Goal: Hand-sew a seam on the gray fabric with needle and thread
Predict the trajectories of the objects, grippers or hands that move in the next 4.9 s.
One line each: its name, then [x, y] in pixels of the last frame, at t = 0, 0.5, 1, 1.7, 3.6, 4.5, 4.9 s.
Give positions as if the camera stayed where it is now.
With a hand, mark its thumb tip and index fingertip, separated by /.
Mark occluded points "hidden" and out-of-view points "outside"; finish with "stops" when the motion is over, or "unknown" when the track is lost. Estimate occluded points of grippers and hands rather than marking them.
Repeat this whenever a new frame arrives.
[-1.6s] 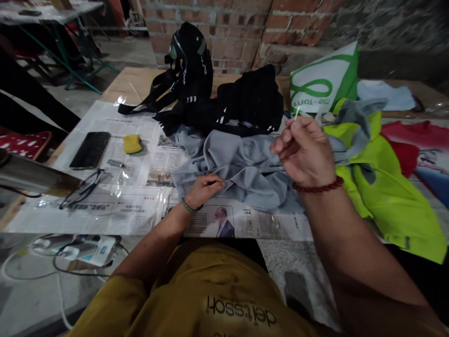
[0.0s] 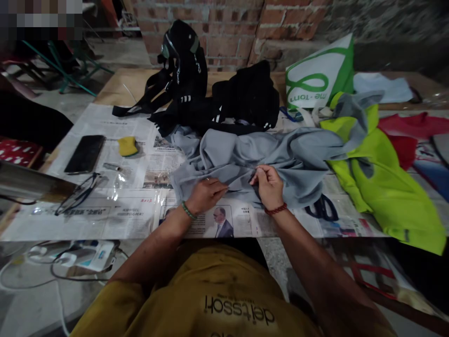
sewing needle with thread: [257, 168] [265, 163] [289, 160] [230, 188] hidden [228, 184] [230, 187]
left hand: [227, 188]/[230, 189] [223, 185]/[227, 185] [226, 183]/[227, 183] [224, 181]/[223, 181] [222, 180]/[223, 179] [224, 182]/[226, 183] [226, 187]/[231, 188]
right hand: [257, 167]/[255, 169] [265, 167]/[262, 169] [285, 165]/[282, 166] [230, 193]/[229, 195] [254, 224]/[250, 224] [230, 190]/[227, 192] [232, 187]/[231, 193]

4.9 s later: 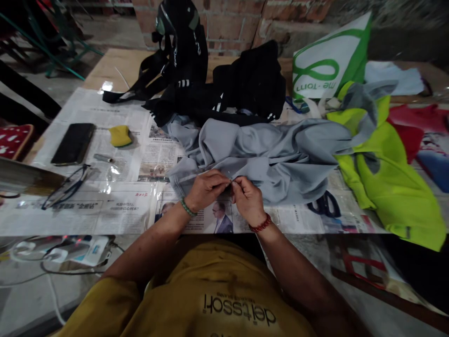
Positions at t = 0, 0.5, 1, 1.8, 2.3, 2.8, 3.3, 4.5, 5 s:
sewing needle with thread: [231, 182] [233, 183] [229, 171] [241, 166] [259, 135] [306, 93] [347, 63] [259, 119] [234, 173]
right hand: [233, 182]/[231, 189] [235, 185]/[236, 183] [230, 169]/[228, 178] [242, 159]/[245, 167] [255, 136]/[250, 138] [304, 93]/[303, 90] [344, 67]/[346, 56] [264, 125]/[257, 120] [244, 169]/[233, 172]

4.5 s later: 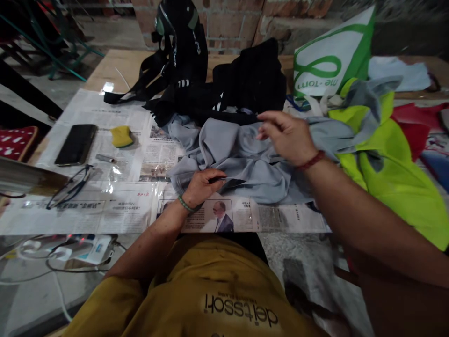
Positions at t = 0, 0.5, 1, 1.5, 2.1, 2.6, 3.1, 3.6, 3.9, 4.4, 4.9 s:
sewing needle with thread: [259, 118] [234, 172] [231, 175] [232, 175] [235, 174] [235, 175] [237, 171] [234, 176] [230, 180] [235, 184] [227, 180]
left hand: [225, 180]/[227, 177] [228, 183]/[229, 184] [227, 184]/[228, 186] [229, 187]/[228, 188] [229, 188]/[229, 189] [230, 187]/[230, 188] [229, 186]/[229, 187] [229, 185]/[230, 187] [227, 182]/[228, 182] [224, 177]/[224, 179] [225, 180]/[225, 180]
right hand: [264, 124]/[257, 119] [244, 168]/[233, 171] [241, 174]/[230, 178] [235, 178]/[229, 174] [234, 171]/[236, 177] [235, 174]/[238, 179] [237, 169]/[239, 174] [235, 175]/[238, 180] [231, 180]/[234, 186] [238, 187]/[237, 184] [229, 181]/[225, 180]

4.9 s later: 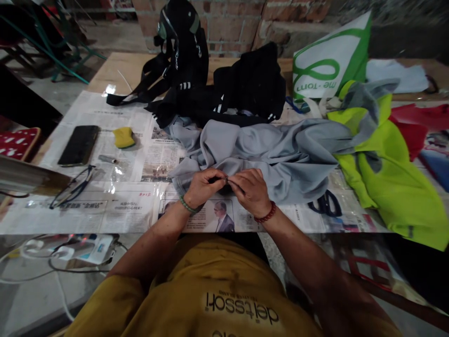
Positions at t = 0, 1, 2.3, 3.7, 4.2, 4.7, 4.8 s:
sewing needle with thread: [228, 181] [272, 140] [393, 91] [280, 165] stops
left hand: [226, 180]/[226, 181] [224, 178]/[222, 179] [223, 179]/[221, 179] [224, 183]/[222, 182] [185, 122]/[172, 103] [247, 182]/[241, 162] [245, 206]/[242, 187]
right hand: [230, 182]/[226, 181] [267, 138]/[263, 142] [401, 83]/[403, 90] [279, 164]/[275, 165] stops

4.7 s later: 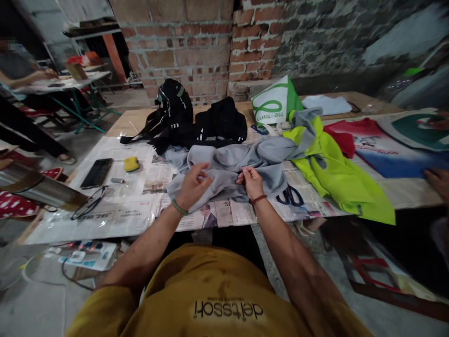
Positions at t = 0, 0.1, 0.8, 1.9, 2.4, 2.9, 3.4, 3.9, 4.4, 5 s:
sewing needle with thread: [244, 168] [243, 169] [252, 159] hidden [208, 197] [207, 194] [207, 193] [208, 191] stops
left hand: [214, 177]/[210, 166] [220, 199]/[216, 185] [210, 196]/[212, 199] [207, 188]/[208, 190] [205, 188]/[206, 188] [205, 189]/[206, 189] [206, 189]/[207, 189] [205, 189]/[208, 190] [206, 189]/[209, 192] [204, 189]/[202, 180]
right hand: [243, 168]/[242, 171] [243, 168]/[242, 171] [251, 162]/[250, 163] [338, 210]/[292, 196] [208, 196]/[210, 202] [206, 194]/[207, 199] [206, 194]/[207, 199] [205, 193]/[208, 199] [207, 191]/[210, 197] [207, 190]/[213, 191]

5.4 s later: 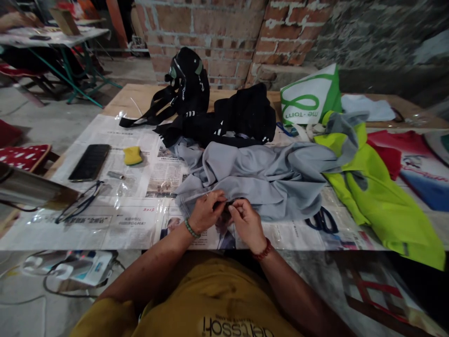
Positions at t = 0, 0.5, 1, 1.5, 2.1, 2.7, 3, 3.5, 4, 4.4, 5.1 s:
sewing needle with thread: [229, 203] [229, 197] [230, 200] [231, 194] [244, 167] [270, 135] [279, 132] [286, 130] [256, 153] [259, 171] [257, 171]
left hand: [222, 202]/[226, 196] [224, 203]/[227, 199] [225, 202]/[228, 196] [228, 203]/[229, 207] [226, 200]/[225, 199] [224, 199]/[223, 200] [224, 199]/[223, 201] [223, 200]/[224, 201] [224, 201]/[224, 200] [225, 213]/[232, 210] [192, 224]/[209, 224]
right hand: [231, 206]/[234, 208] [230, 196]/[227, 200] [231, 199]/[230, 200] [230, 190]/[231, 194] [243, 166]/[242, 166] [273, 135]/[273, 134] [280, 130]/[281, 132] [287, 125]/[287, 128] [257, 148]/[255, 152] [261, 169]/[258, 171] [258, 169]/[256, 171]

